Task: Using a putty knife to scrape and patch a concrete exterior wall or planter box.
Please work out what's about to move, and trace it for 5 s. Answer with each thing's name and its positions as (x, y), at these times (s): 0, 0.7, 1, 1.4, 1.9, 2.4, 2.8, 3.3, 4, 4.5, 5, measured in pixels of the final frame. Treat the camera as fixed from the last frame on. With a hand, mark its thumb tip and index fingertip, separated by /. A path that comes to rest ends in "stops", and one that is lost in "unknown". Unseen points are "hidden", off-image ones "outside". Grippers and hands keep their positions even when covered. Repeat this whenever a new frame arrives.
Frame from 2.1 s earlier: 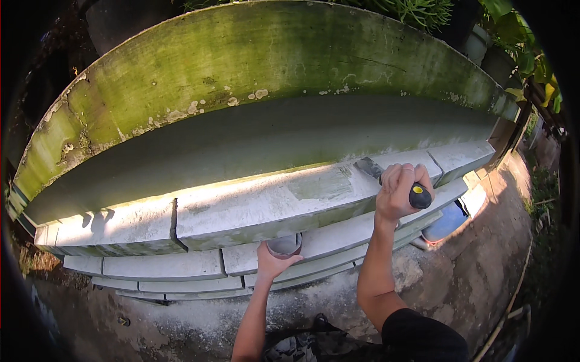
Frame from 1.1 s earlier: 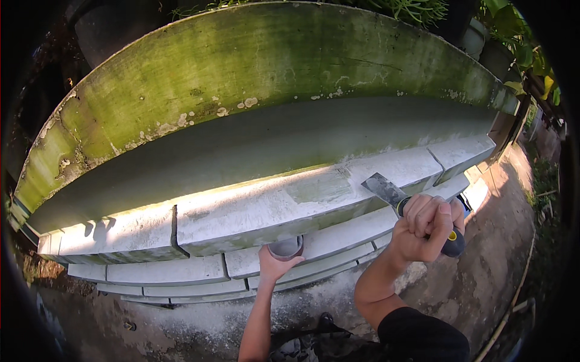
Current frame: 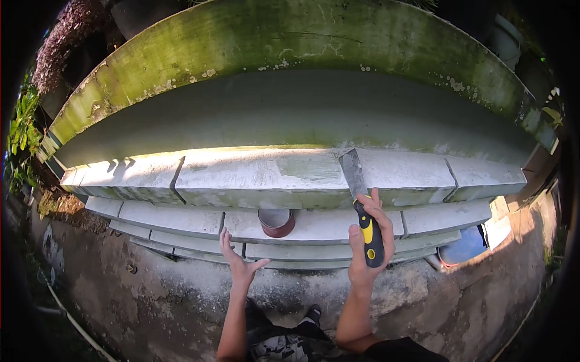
putty knife with black and yellow handle: (363, 208) (344, 199) (302, 212) (311, 200) (346, 204) (344, 200) (369, 205) (355, 191) (358, 210) (373, 218) (376, 207)
left hand: (270, 259)/(226, 233) (225, 182)/(222, 170) (235, 177)/(226, 169) (237, 178)/(228, 170) (233, 177)/(227, 168) (223, 176)/(223, 167) stops
right hand: (354, 227)/(366, 210) (346, 180)/(348, 202) (336, 178)/(318, 224) (341, 166)/(326, 208) (380, 173)/(360, 207) (378, 154)/(365, 203) (398, 156)/(377, 204) (379, 147)/(363, 190) (371, 158)/(355, 204) (387, 165)/(364, 206) (392, 157)/(373, 200)

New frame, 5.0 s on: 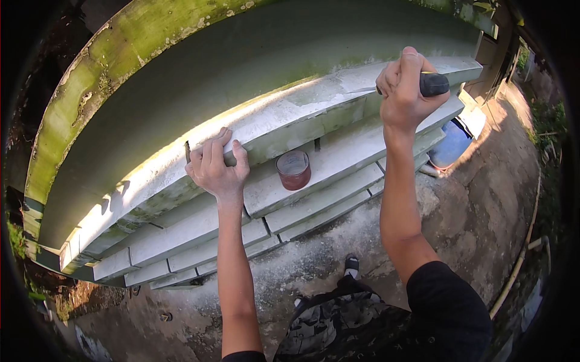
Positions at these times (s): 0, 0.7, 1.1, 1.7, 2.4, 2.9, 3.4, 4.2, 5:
putty knife with black and yellow handle: (394, 88) (392, 84) (373, 76) (393, 88) (392, 85) (378, 92) (371, 89) (390, 95) (370, 85)
right hand: (390, 48)/(390, 84) (390, 52)/(387, 85) (394, 45)/(392, 81) (395, 50)/(392, 82) (397, 48)/(393, 82) (400, 57)/(400, 93) (380, 57)/(383, 93) (392, 59)/(392, 95) (379, 51)/(378, 86)

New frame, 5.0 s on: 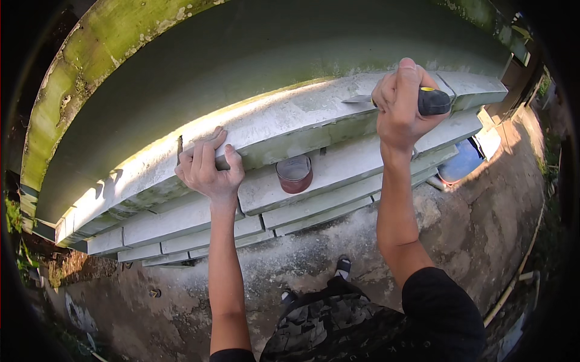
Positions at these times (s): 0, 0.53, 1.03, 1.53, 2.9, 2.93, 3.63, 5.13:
putty knife with black and yellow handle: (391, 100) (408, 111) (388, 99) (399, 89) (416, 92) (423, 99) (426, 97) (408, 80)
right hand: (408, 61)/(401, 103) (411, 62)/(404, 104) (407, 58)/(402, 101) (424, 56)/(417, 96) (411, 54)/(408, 91) (419, 59)/(416, 97) (428, 58)/(427, 95) (431, 60)/(425, 91)

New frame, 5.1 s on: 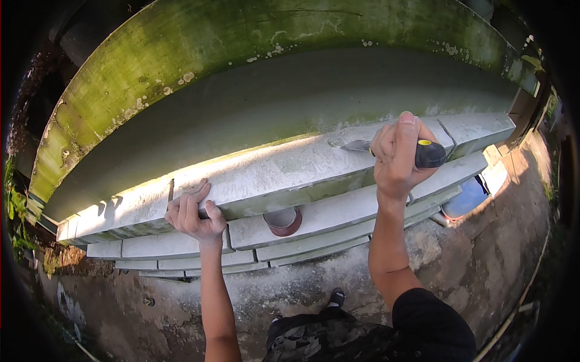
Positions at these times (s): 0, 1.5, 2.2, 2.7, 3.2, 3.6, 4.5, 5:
putty knife with black and yellow handle: (390, 149) (404, 164) (393, 153) (395, 147) (388, 142) (384, 142) (371, 165) (342, 172)
right hand: (419, 125)/(409, 162) (407, 127)/(399, 165) (413, 129)/(404, 164) (405, 121)/(403, 159) (396, 114)/(395, 150) (397, 118)/(398, 155) (390, 134)/(389, 176) (369, 151)/(368, 192)

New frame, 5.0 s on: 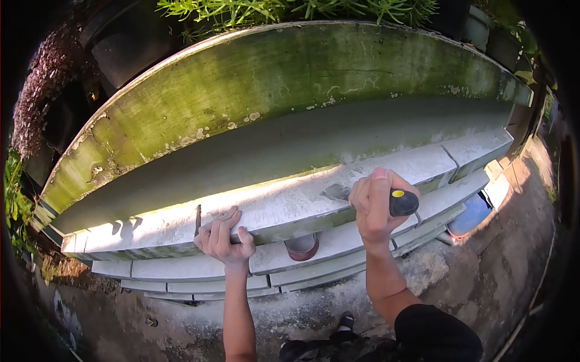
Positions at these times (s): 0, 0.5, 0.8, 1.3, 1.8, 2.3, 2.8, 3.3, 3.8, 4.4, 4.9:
putty knife with black and yellow handle: (369, 197) (353, 215) (346, 220) (359, 226) (344, 231) (333, 213) (346, 214) (371, 217) (363, 227) (343, 196) (329, 190)
left hand: (241, 226)/(238, 216) (248, 226)/(242, 215) (252, 225)/(245, 214) (255, 226)/(247, 214) (253, 225)/(246, 213) stops
right hand: (391, 179)/(390, 213) (393, 198)/(384, 234) (372, 194)/(364, 231) (360, 179)/(355, 218) (370, 197)/(359, 236) (368, 189)/(357, 227) (381, 191)/(370, 231) (383, 184)/(369, 225) (385, 195)/(372, 235) (359, 168)/(353, 207) (338, 161)/(334, 199)

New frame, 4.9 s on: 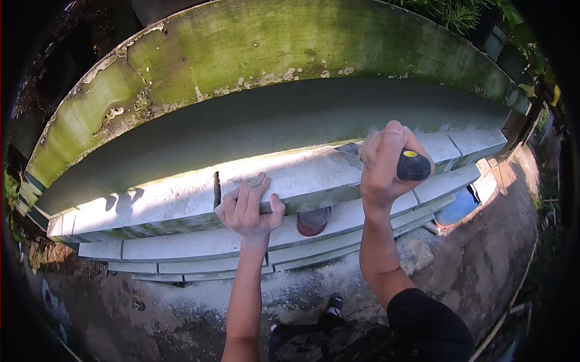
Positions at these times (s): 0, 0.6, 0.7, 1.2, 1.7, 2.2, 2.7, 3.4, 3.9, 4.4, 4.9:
putty knife with black and yellow handle: (381, 157) (397, 176) (419, 182) (422, 186) (420, 173) (416, 168) (433, 171) (435, 174) (398, 176) (426, 278) (371, 327)
left hand: (274, 195)/(268, 183) (275, 194)/(269, 181) (275, 194)/(269, 182) (273, 195)/(268, 184) (272, 194)/(266, 183) (270, 194)/(264, 185) (273, 192)/(267, 184) (272, 194)/(266, 185) (272, 192)/(270, 183) (276, 190)/(268, 179) (315, 197)/(301, 163)
right hand: (391, 131)/(383, 166) (418, 149)/(410, 181) (434, 158)/(424, 190) (439, 160)/(433, 193) (448, 154)/(441, 183) (446, 151)/(440, 181) (455, 158)/(446, 188) (449, 151)/(442, 181) (419, 165)/(408, 188) (442, 282)/(434, 279) (387, 331)/(373, 328)

